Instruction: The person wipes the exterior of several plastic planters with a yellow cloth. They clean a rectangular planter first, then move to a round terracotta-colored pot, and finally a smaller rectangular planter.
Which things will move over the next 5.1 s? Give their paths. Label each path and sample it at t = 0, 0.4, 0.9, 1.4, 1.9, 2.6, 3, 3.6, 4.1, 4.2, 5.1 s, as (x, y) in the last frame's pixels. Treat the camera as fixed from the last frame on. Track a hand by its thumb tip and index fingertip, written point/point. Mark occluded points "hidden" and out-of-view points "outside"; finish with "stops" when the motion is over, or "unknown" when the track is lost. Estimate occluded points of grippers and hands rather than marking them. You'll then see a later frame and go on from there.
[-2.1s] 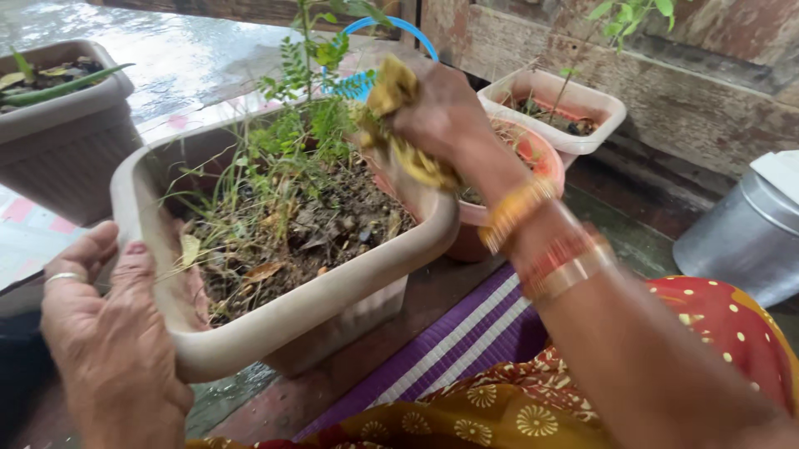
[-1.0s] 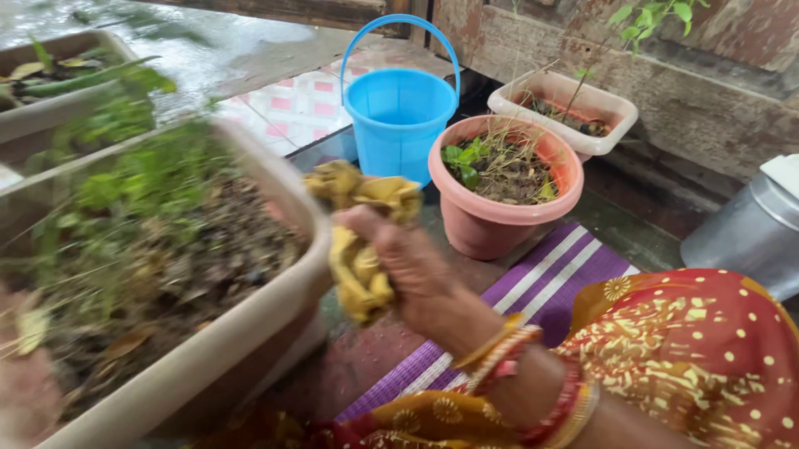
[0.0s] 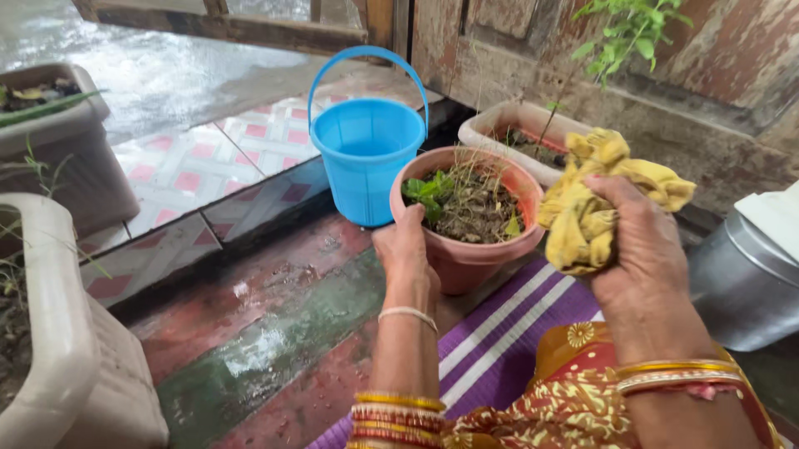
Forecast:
yellow cloth: (599, 197) (553, 184) (456, 219) (391, 197) (400, 268) (387, 229) (391, 236) (385, 186) (379, 178) (381, 186) (406, 250)
round terracotta-colored pot: (467, 218) (426, 218) (308, 252) (299, 239) (270, 250) (266, 245) (282, 245) (289, 242) (291, 238) (285, 237) (270, 248)
left hand: (418, 206)/(412, 209) (363, 217)/(359, 227) (246, 261)/(236, 275) (250, 244)/(241, 239) (249, 244)/(230, 236) (265, 271)/(222, 239) (245, 255)/(213, 239) (234, 252)/(209, 240) (272, 269)/(199, 268) (259, 274)/(193, 259) (239, 253)/(202, 232)
right hand: (589, 180)/(591, 164) (540, 164)/(545, 136) (429, 202)/(439, 166) (379, 200)/(387, 167) (382, 258)/(389, 230) (366, 222)/(377, 201) (375, 226)/(387, 200) (371, 185)/(380, 171) (358, 184)/(366, 169) (360, 186)/(367, 172) (379, 234)/(385, 217)

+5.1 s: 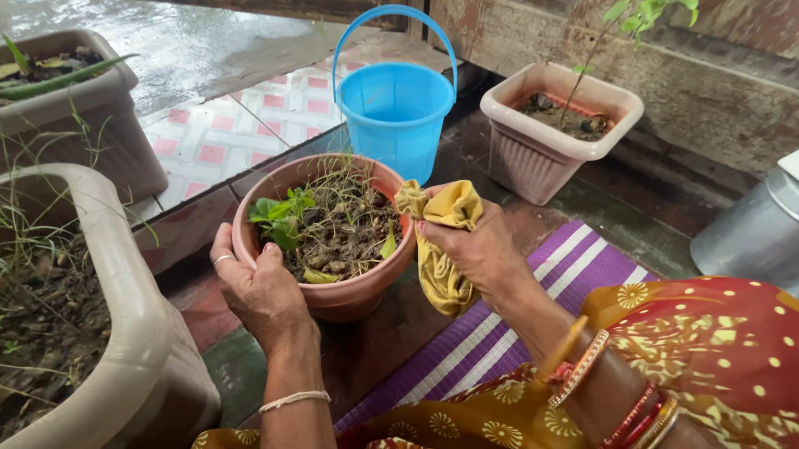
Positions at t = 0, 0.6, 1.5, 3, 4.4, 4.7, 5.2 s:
yellow cloth: (443, 237) (429, 206) (440, 198) (403, 160) (395, 274) (401, 282) (372, 306)
left hand: (269, 244)/(229, 222) (245, 231)/(214, 231) (280, 248)/(252, 233) (251, 239)/(232, 230) (249, 237)/(237, 227) (253, 236)/(241, 226) (261, 240)/(251, 226)
right hand: (416, 221)/(419, 204) (410, 199)/(408, 187) (414, 194)/(414, 178) (386, 168)/(394, 153) (387, 294)/(387, 251) (392, 292)/(392, 250) (369, 315)/(368, 276)

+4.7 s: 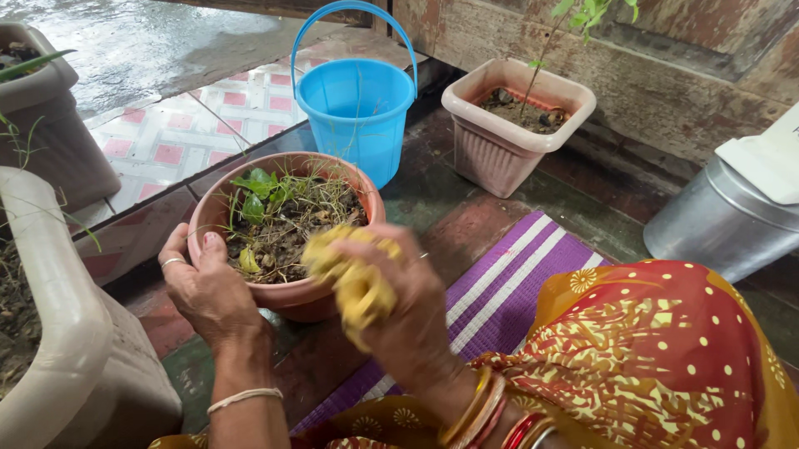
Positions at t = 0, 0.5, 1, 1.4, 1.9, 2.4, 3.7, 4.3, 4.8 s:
yellow cloth: (352, 272) (323, 297) (317, 305) (390, 256) (379, 255) (367, 258) (387, 243) (370, 247) (367, 247)
round terracotta-colored pot: (287, 233) (284, 234) (287, 232) (286, 236) (286, 237) (284, 235) (271, 240) stops
left hand: (205, 233)/(193, 224) (215, 238)/(204, 223) (215, 240)/(203, 238) (220, 240)/(205, 225) (222, 242)/(204, 231) (217, 240)/(200, 233) (207, 241)/(188, 225) (222, 257)/(191, 241) (198, 232)/(192, 221)
right hand: (344, 282)/(340, 241) (321, 307)/(316, 267) (315, 316)/(312, 276) (362, 252)/(369, 217) (355, 253)/(359, 215) (348, 249)/(349, 220) (358, 241)/(363, 205) (351, 248)/(352, 209) (345, 245)/(348, 212)

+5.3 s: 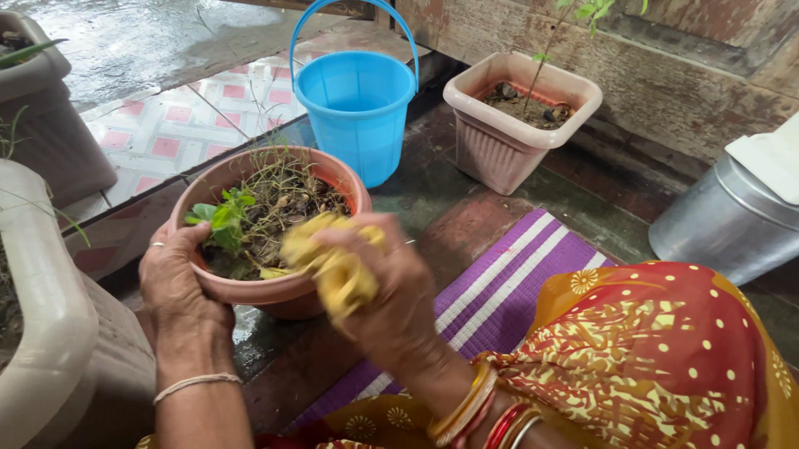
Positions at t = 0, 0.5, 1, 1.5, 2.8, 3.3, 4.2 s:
yellow cloth: (332, 262) (280, 304) (304, 281) (318, 265) (280, 282) (261, 309) (356, 230)
round terracotta-colored pot: (270, 229) (264, 225) (266, 225) (265, 229) (256, 219) (257, 221) (255, 227)
left hand: (200, 226)/(191, 203) (206, 245)/(182, 229) (196, 225)/(180, 216) (196, 230)/(178, 217) (197, 235)/(170, 210) (201, 239)/(175, 220) (201, 242)/(167, 222)
right hand: (324, 272)/(321, 233) (285, 312)/(277, 270) (308, 293)/(299, 250) (308, 281)/(303, 243) (286, 292)/(277, 250) (264, 322)/(253, 275) (339, 228)/(341, 196)

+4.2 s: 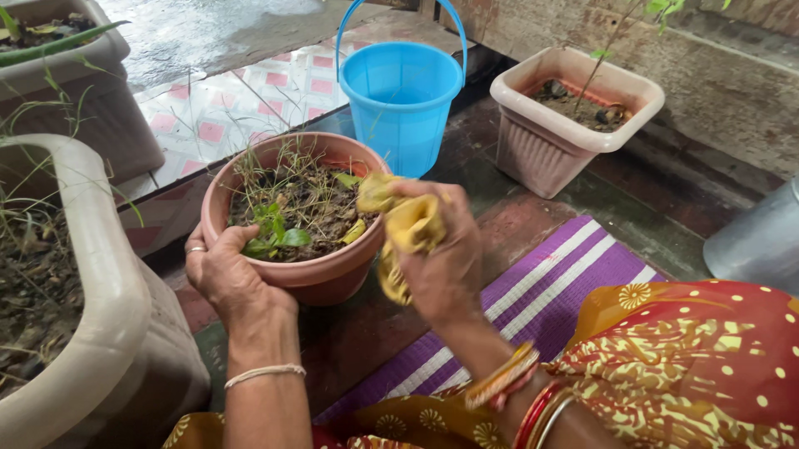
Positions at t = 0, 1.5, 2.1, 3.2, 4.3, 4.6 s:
yellow cloth: (402, 227) (344, 287) (332, 281) (385, 238) (349, 268) (376, 251)
round terracotta-colored pot: (297, 217) (282, 237) (275, 237) (277, 236) (273, 239) (284, 238)
left hand: (247, 228)/(216, 207) (204, 250)/(197, 216) (165, 241)/(188, 227) (171, 240)/(183, 228) (145, 253)/(179, 213) (169, 239)/(193, 209)
right hand: (384, 223)/(390, 192) (337, 297)/(333, 258) (328, 287)/(323, 249) (363, 232)/(366, 199) (335, 273)/(332, 230) (358, 253)/(366, 211)

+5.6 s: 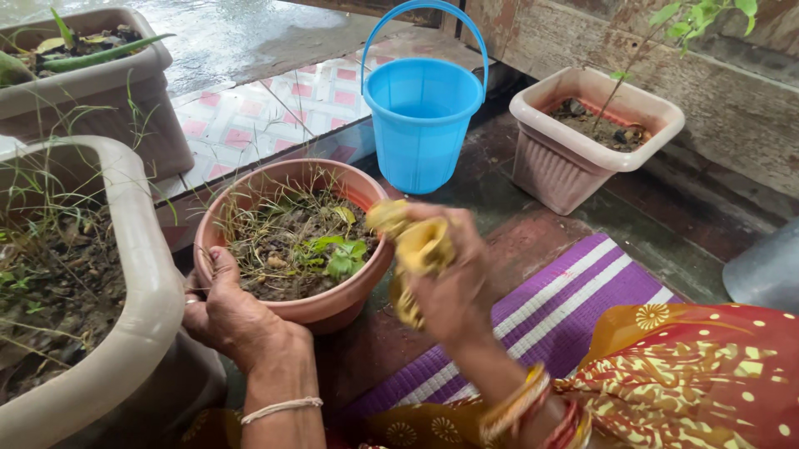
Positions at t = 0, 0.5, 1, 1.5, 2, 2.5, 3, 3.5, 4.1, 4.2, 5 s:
yellow cloth: (415, 252) (359, 284) (355, 297) (381, 269) (378, 245) (384, 233) (387, 237) (351, 266) (338, 272) (348, 251) (383, 214)
round terracotta-colored pot: (296, 243) (297, 242) (306, 242) (293, 240) (273, 232) (276, 231) (274, 232) (278, 230) (282, 232) (279, 230) (277, 235)
left hand: (214, 248)/(209, 248) (215, 248)/(210, 249) (232, 238)/(220, 233) (221, 234)/(209, 228) (228, 257)/(172, 276) (231, 252)/(201, 265) (230, 251)/(190, 254) (230, 251)/(181, 258) (233, 253)/(181, 264) (233, 253)/(178, 267) (234, 256)/(170, 262)
right hand: (390, 245)/(398, 214) (349, 297)/(346, 257) (354, 311)/(344, 269) (365, 286)/(368, 245) (360, 251)/(368, 217) (365, 229)/(374, 194) (365, 230)/(374, 200) (341, 272)/(345, 241) (324, 289)/(323, 248) (338, 262)/(337, 224) (370, 210)/(373, 178)

